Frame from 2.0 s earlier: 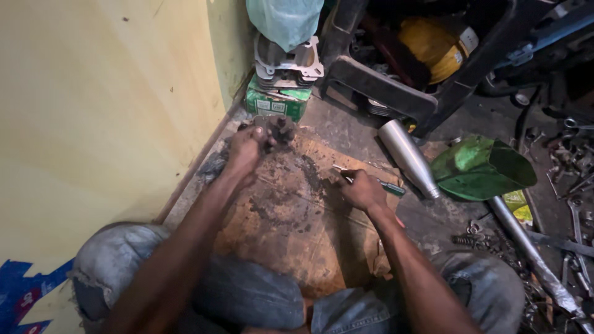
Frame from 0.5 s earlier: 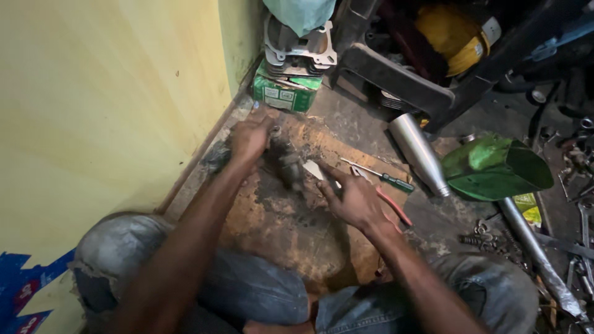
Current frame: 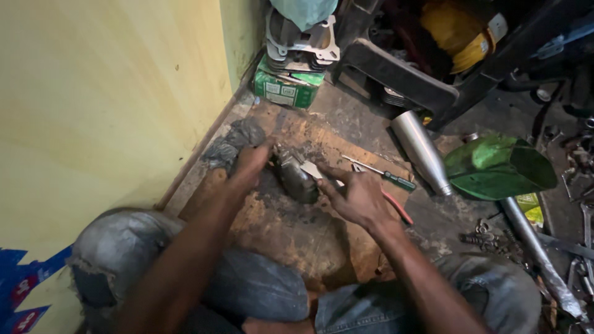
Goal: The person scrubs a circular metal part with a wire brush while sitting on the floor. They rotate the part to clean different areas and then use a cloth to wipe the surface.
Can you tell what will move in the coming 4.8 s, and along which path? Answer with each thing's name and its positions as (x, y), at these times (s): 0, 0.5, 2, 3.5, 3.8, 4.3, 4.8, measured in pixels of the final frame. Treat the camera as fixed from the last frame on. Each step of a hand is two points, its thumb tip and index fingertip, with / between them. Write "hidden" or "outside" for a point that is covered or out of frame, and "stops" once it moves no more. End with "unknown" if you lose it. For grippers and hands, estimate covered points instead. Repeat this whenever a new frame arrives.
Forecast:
circular metal cover: (295, 175) (294, 177) (294, 182) (296, 191) stops
left hand: (270, 144)/(268, 154) (271, 152)/(256, 158) (273, 157)/(259, 162) (283, 160)/(271, 162) (282, 158)/(271, 162) (281, 158)/(268, 159) (288, 157)/(273, 157)
right hand: (318, 184)/(319, 166) (321, 193)/(322, 178) (319, 184)/(322, 172) (319, 178)/(306, 170) (333, 176)/(312, 169) (332, 175)/(310, 168) (330, 179)/(313, 177)

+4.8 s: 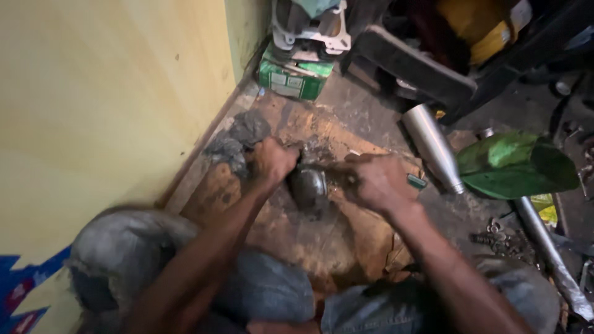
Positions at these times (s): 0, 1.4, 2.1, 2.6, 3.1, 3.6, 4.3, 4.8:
white-handled wire brush: (325, 169) (325, 169) (348, 159) (338, 165) (323, 169) (339, 165) (320, 167) (327, 167)
right hand: (343, 173)/(325, 170) (342, 166)/(318, 170) (356, 169)/(361, 156) (342, 172)/(342, 160) (333, 173)/(330, 163) (338, 164)/(336, 156) (324, 175)/(325, 162) (328, 173)/(328, 161)

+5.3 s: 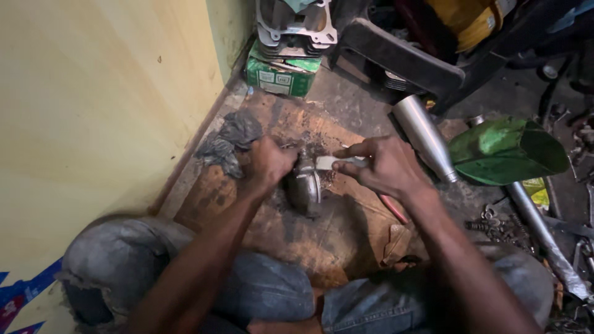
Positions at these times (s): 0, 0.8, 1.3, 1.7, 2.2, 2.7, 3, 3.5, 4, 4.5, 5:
circular metal cover: (304, 185) (304, 188) (301, 182) (301, 183) (302, 188) (300, 184) (301, 184) (291, 181) (291, 171) stops
white-handled wire brush: (334, 163) (321, 169) (332, 160) (344, 146) (314, 174) (344, 155) (342, 157) (322, 164) (324, 164) (311, 171) (309, 178)
left hand: (301, 146)/(280, 154) (299, 147)/(284, 148) (295, 147)/(282, 146) (295, 147)/(281, 147) (303, 146)/(284, 148) (289, 148)/(278, 149) (293, 148)/(278, 151) (294, 144)/(289, 134) (294, 128)/(296, 134) (280, 118)/(294, 124) (287, 125)/(290, 124)
right hand: (338, 170)/(339, 156) (330, 175)/(329, 158) (336, 166)/(336, 155) (348, 154)/(356, 142) (311, 181)/(314, 170) (346, 159)/(351, 151) (343, 161)/(349, 154) (328, 175)/(332, 165) (321, 169)/(323, 154) (311, 179)/(318, 170) (314, 186)/(313, 175)

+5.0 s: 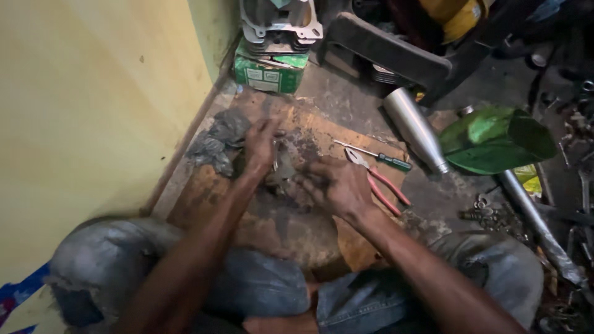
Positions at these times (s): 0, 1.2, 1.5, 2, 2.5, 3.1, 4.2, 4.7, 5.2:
white-handled wire brush: (297, 174) (300, 185) (313, 191) (310, 192) (306, 196) (298, 202) (287, 204) (288, 210) (283, 203)
left hand: (276, 123)/(279, 122) (270, 136)/(270, 127) (269, 133)/(266, 129) (276, 138)/(264, 147) (274, 134)/(256, 150) (270, 134)/(252, 144) (268, 134)/(254, 146) (267, 134)/(255, 137) (268, 135)/(258, 139)
right hand: (302, 181)/(301, 171) (303, 191)/(300, 179) (314, 198)/(309, 183) (317, 197)/(306, 184) (314, 194)/(309, 190) (304, 200)/(301, 198) (290, 203)/(298, 209) (293, 208)/(301, 214) (282, 199)/(285, 208)

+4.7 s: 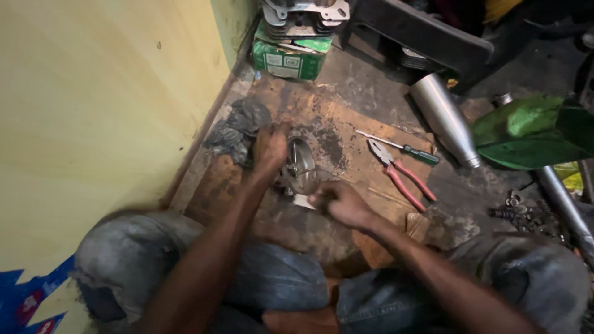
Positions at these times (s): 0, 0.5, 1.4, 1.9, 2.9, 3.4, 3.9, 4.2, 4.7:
white-handled wire brush: (306, 201) (301, 194) (295, 173) (300, 158) (331, 138) (316, 148) (311, 154) (310, 152) (309, 148)
left hand: (286, 122)/(273, 124) (287, 122)/(276, 126) (282, 122)/(288, 129) (271, 124)/(274, 132) (307, 116)/(303, 115) (306, 116)/(308, 122) (304, 118)/(298, 126) (306, 118)/(299, 129) (308, 118)/(302, 130)
right hand: (311, 200)/(319, 205) (300, 190)/(303, 199) (298, 173)/(299, 183) (304, 159)/(307, 146) (332, 137)/(336, 130) (316, 147)/(314, 138) (321, 159)/(305, 145) (307, 177)/(290, 155) (320, 151)/(305, 138)

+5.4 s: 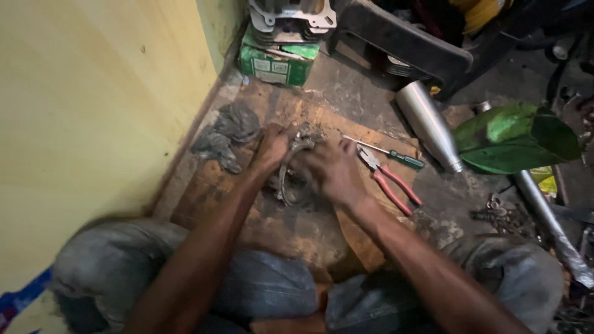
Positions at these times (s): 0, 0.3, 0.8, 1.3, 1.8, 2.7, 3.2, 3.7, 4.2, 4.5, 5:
circular metal cover: (296, 174) (296, 173) (294, 176) (295, 173) (297, 176) (293, 174) (278, 152) (277, 161) stops
white-handled wire brush: (298, 159) (299, 161) (300, 164) hidden hidden (325, 183) (341, 153) (310, 170) (308, 147) (303, 142) (303, 141)
left hand: (295, 125)/(287, 135) (297, 124)/(292, 137) (295, 126)/(291, 142) (296, 126)/(291, 141) (295, 127)/(293, 138) (297, 137)/(281, 142) (278, 119)/(266, 113) (268, 123)/(259, 134) (271, 125)/(262, 135) (272, 127)/(264, 132) (272, 127)/(267, 128)
right hand: (297, 171)/(293, 163) (304, 181)/(296, 179) (308, 171)/(303, 151) (303, 186)/(292, 165) (305, 193)/(301, 176) (324, 195)/(326, 182) (340, 161)/(346, 144) (312, 177)/(309, 164) (312, 158)/(306, 145) stops

